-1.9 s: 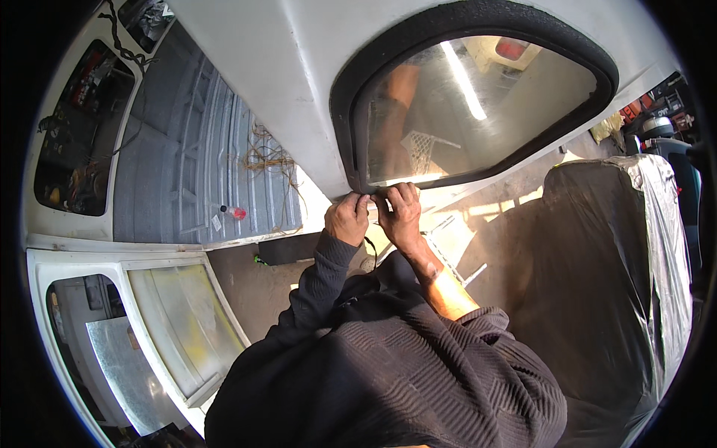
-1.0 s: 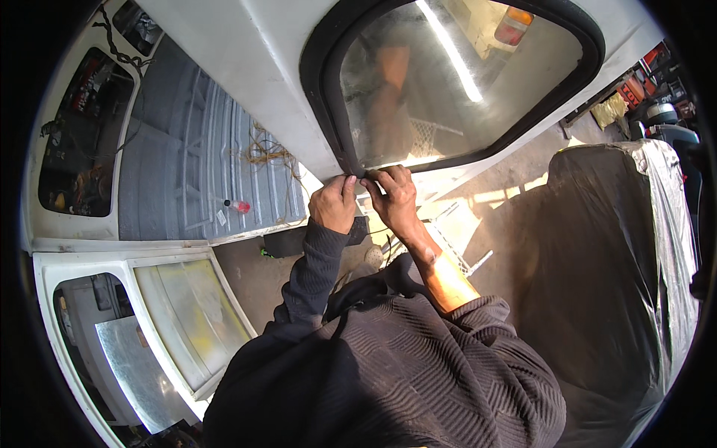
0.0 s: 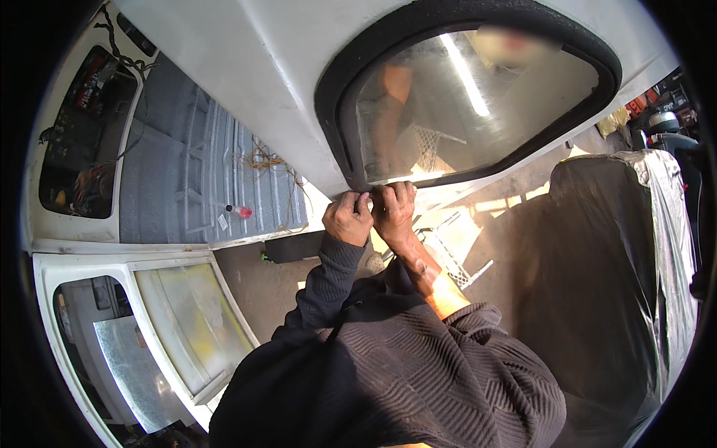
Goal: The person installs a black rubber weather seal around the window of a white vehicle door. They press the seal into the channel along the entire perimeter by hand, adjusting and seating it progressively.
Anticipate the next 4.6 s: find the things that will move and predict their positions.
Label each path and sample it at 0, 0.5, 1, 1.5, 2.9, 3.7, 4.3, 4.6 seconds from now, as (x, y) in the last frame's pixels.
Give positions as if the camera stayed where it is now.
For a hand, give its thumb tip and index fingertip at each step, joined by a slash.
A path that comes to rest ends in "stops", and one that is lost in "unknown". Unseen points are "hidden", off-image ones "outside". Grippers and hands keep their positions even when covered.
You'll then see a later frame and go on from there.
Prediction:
black rubber seal strip: (372, 204) (373, 200) (378, 194) stops
right hand: (372, 193)/(376, 188) (379, 192)/(378, 187) (390, 196)/(398, 192) (384, 195)/(393, 199) (390, 190)/(403, 189) (383, 191)/(399, 190) (393, 195)/(401, 187) (387, 197)/(395, 196)

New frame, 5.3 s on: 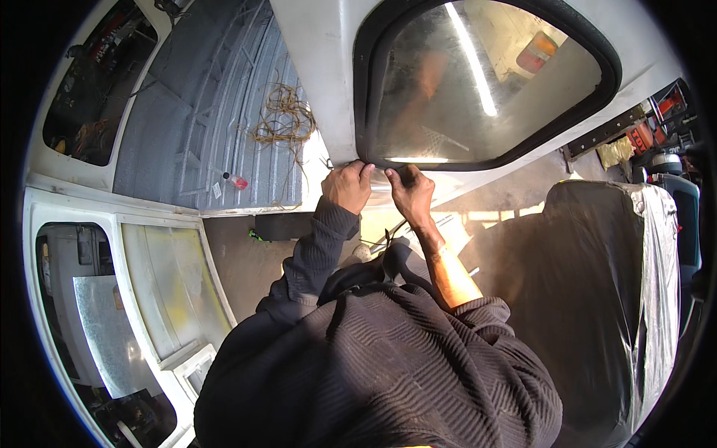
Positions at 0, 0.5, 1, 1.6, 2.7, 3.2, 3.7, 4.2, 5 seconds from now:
black rubber seal strip: (381, 169) (384, 174) (387, 171) (396, 175) (402, 186) (409, 180) (411, 180) (401, 173) (376, 170)
left hand: (371, 164)/(364, 168) (357, 163)/(351, 168) (355, 161)/(351, 167) (372, 174)/(360, 167) (376, 178)/(362, 171) (382, 172)/(363, 168) (381, 174)/(363, 167) (363, 166)/(356, 163) (368, 161)/(360, 159)

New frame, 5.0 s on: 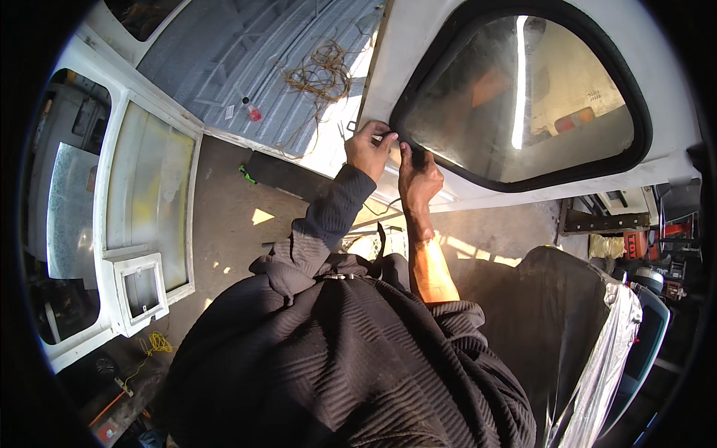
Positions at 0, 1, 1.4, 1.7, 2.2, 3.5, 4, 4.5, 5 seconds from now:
black rubber seal strip: (395, 146) (406, 141) (380, 188) (376, 187) hidden (396, 182) (403, 178) (404, 184) (402, 168)
metal pry bar: (342, 131) (342, 131) (342, 131) (342, 131) (337, 144) (426, 231) (422, 196) (420, 193) (417, 196)
left hand: (392, 134)/(384, 130) (405, 133)/(395, 133) (360, 183)/(354, 188) (342, 178)/(339, 175) (350, 170)/(346, 166) (372, 208)/(375, 205) (400, 148)/(407, 151) (402, 149)/(408, 151) (398, 146)/(400, 147)
right hand: (406, 144)/(415, 155) (411, 136)/(415, 138) (424, 160)/(433, 164) (429, 167)/(434, 170) (416, 155)/(423, 157) (420, 228)/(409, 223) (418, 199)/(423, 193) (415, 194)/(420, 188) (413, 172)/(405, 180)

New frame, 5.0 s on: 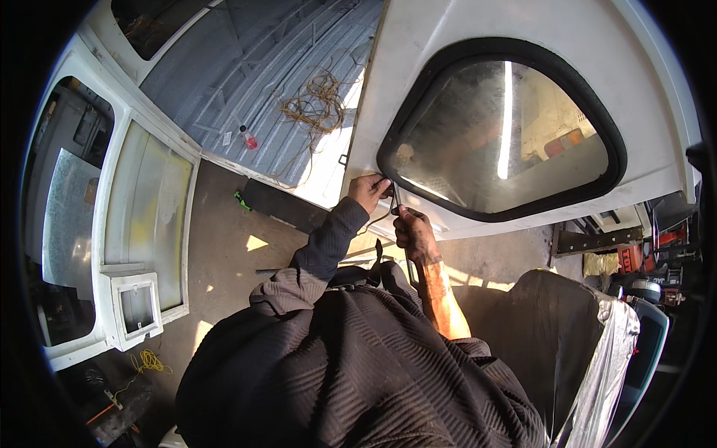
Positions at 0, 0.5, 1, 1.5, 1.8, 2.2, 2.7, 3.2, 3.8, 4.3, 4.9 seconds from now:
metal pry bar: (403, 230) (402, 225) (402, 230) (388, 225) (383, 226) (389, 236) (389, 233) (388, 232) (389, 231) (390, 231) (384, 234)
right hand: (401, 205)/(394, 213) (402, 207)/(395, 216) (401, 207)/(395, 217) (391, 205)/(382, 215) (388, 202)/(379, 212) (393, 205)/(385, 217) (394, 198)/(390, 210) (393, 199)/(388, 212) (396, 201)/(390, 215) (396, 201)/(391, 214) (389, 200)/(382, 215)

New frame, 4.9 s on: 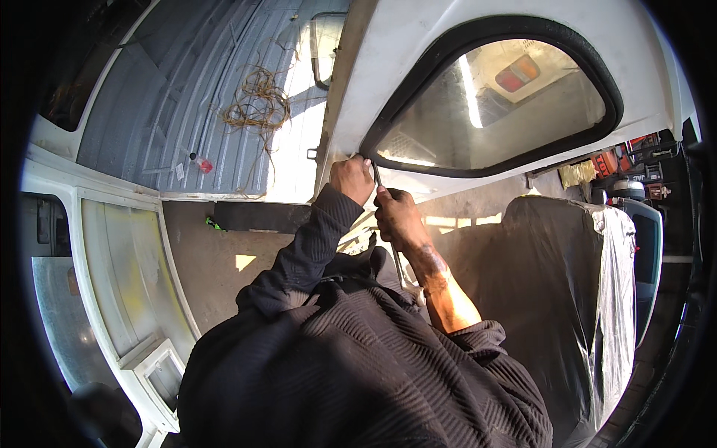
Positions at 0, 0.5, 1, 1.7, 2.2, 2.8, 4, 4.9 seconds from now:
metal pry bar: (389, 224) (386, 225) (423, 253) (400, 232) (407, 232) (411, 237) (392, 220) (385, 215)
left hand: (367, 159)/(362, 167) (366, 162)/(360, 172) (364, 160)/(360, 169) (365, 159)/(358, 162) (377, 158)/(351, 166) (407, 115)/(369, 137) (364, 164)/(354, 163) (371, 164)/(363, 166)
right hand: (380, 186)/(378, 204) (379, 184)/(377, 203) (419, 214)/(415, 232) (396, 206)/(389, 222) (405, 201)/(398, 219) (415, 206)/(406, 223) (378, 170)/(381, 191) (381, 170)/(378, 188)

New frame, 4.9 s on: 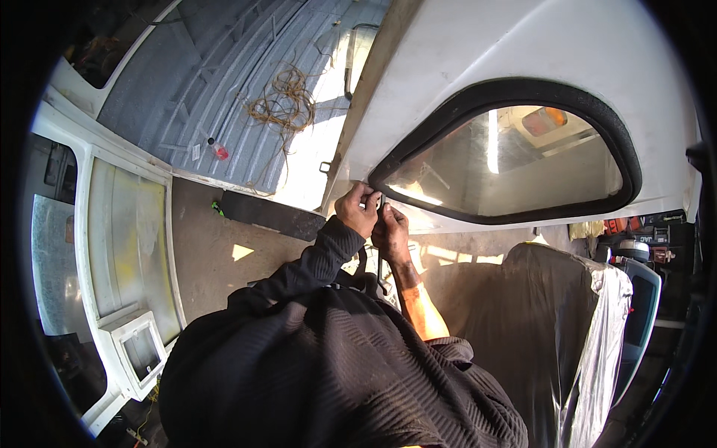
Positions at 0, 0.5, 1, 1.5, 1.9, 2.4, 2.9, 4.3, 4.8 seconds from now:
black rubber seal strip: (379, 207) (373, 205) (375, 202) (373, 198) (375, 209) (370, 220) (363, 227) (365, 223) (359, 220)
metal pry bar: (382, 244) (377, 243) (362, 244) (361, 235) (378, 249) (382, 236) (386, 231) (383, 229) (380, 226)
right hand: (386, 199)/(380, 216) (384, 202)/(376, 221) (376, 206)/(362, 201) (373, 201)/(358, 193) (376, 222)/(367, 235) (384, 209)/(387, 218) (381, 203)/(380, 202) (376, 206)/(379, 199) (375, 199)/(370, 206)

